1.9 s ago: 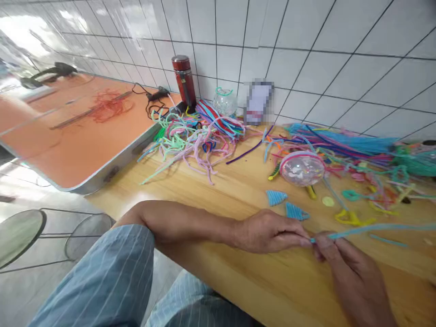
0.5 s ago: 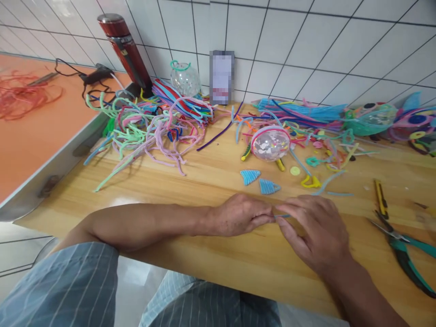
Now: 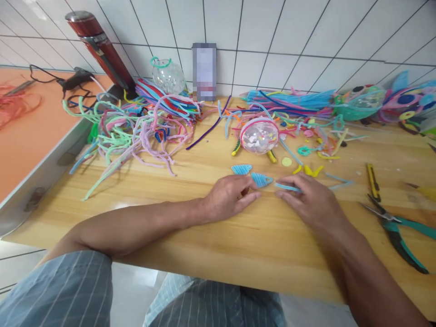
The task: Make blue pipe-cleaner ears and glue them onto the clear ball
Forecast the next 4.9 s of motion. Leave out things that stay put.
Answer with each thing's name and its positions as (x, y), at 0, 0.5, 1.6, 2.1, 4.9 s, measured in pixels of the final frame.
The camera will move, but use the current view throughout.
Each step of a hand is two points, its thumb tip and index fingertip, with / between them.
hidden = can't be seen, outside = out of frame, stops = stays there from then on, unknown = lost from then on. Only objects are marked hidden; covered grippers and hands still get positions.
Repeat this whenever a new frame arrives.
long light-blue pipe cleaner: (330, 188) (320, 193) (316, 192) (311, 183) (290, 193)
blue triangular pipe-cleaner ear: (261, 181) (259, 181) (252, 197) (254, 183) (252, 178)
yellow hot glue gun: (428, 193) (428, 193) (428, 193) (428, 193) (316, 185)
left hand: (260, 195)/(253, 195) (255, 195)/(252, 195) (266, 188)/(255, 188) (260, 179)/(250, 167) (253, 184)/(246, 189)
right hand: (278, 188)/(275, 184) (270, 184)/(268, 183) (268, 199)/(263, 194) (264, 192)/(265, 195) (298, 183)/(300, 182)

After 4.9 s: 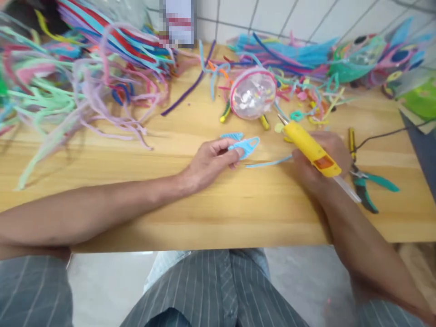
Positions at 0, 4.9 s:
blue triangular pipe-cleaner ear: (245, 147) (246, 162)
yellow hot glue gun: (311, 150) (415, 155)
left hand: (248, 152)/(239, 159) (250, 169)/(240, 164)
right hand: (291, 150)/(293, 149) (297, 240)/(297, 237)

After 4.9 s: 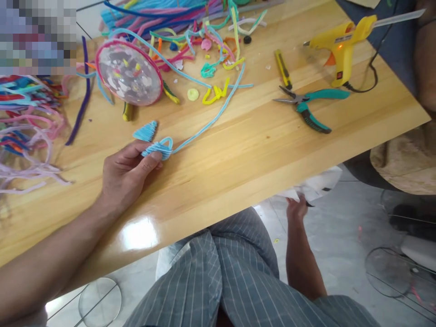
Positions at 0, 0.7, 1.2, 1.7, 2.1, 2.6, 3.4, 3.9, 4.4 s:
blue triangular pipe-cleaner ear: (159, 150) (162, 149) (167, 140) (164, 146) (158, 144) (166, 148) (152, 134) (150, 136) (148, 136)
yellow hot glue gun: (343, 44) (343, 44) (343, 44) (343, 44) (343, 44) (298, 61) (169, 112) (194, 131) (179, 136)
left hand: (162, 155)/(160, 154) (165, 155)/(164, 157) (164, 146)/(168, 154) (157, 151)/(169, 155) (150, 148)/(168, 149) (160, 153)/(173, 154) (145, 133)/(162, 138) (142, 136)/(159, 130) (142, 136)/(156, 128)
right hand: (295, 188)/(295, 186) (312, 186)/(309, 186) (321, 101)/(335, 84) (299, 115)/(314, 96) (339, 69)/(353, 67) unknown

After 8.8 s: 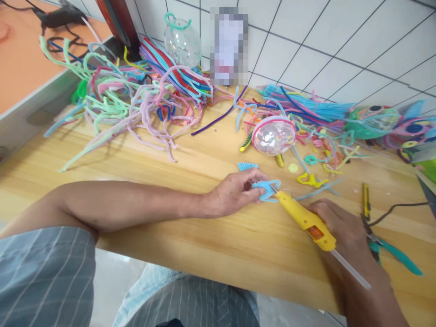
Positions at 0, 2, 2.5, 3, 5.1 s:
blue triangular pipe-cleaner ear: (266, 189) (266, 190) (268, 191) (268, 191) (240, 179)
yellow hot glue gun: (306, 221) outside outside (422, 216) (422, 216)
left hand: (266, 193)/(268, 187) (272, 195)/(267, 187) (274, 196)/(266, 188) (273, 196)/(267, 186) (240, 182)/(237, 175)
right hand: (306, 214)/(302, 218) (414, 206)/(414, 214) unknown

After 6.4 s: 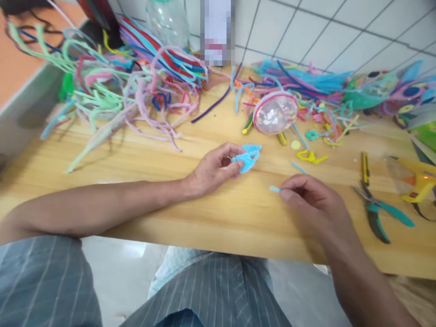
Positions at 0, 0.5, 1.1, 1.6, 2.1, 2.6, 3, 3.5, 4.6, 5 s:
long light-blue pipe cleaner: (300, 193) (305, 186) (302, 183) (302, 182) (304, 181) (304, 182) (303, 183) (301, 182) (314, 178) (307, 172)
blue triangular pipe-cleaner ear: (246, 161) (245, 159) (245, 160) (246, 160) (248, 161) (249, 163) (247, 165) (245, 166) (251, 181) (250, 181)
left hand: (250, 164)/(243, 158) (246, 162)/(249, 153) (248, 165)/(247, 157) (246, 164)/(246, 158) (246, 165)/(248, 160) (248, 166)/(249, 163) (251, 166)/(246, 167) (251, 165)/(243, 169) (249, 188)/(253, 182) (248, 187)/(252, 182)
right hand: (278, 190)/(281, 194) (256, 161)/(259, 166) (255, 162)/(257, 165) (256, 163)/(258, 166) (254, 163)/(259, 166) (252, 165)/(255, 168) (250, 167)/(255, 171) (250, 168)/(255, 167) (261, 183)/(254, 188) (260, 180)/(253, 182)

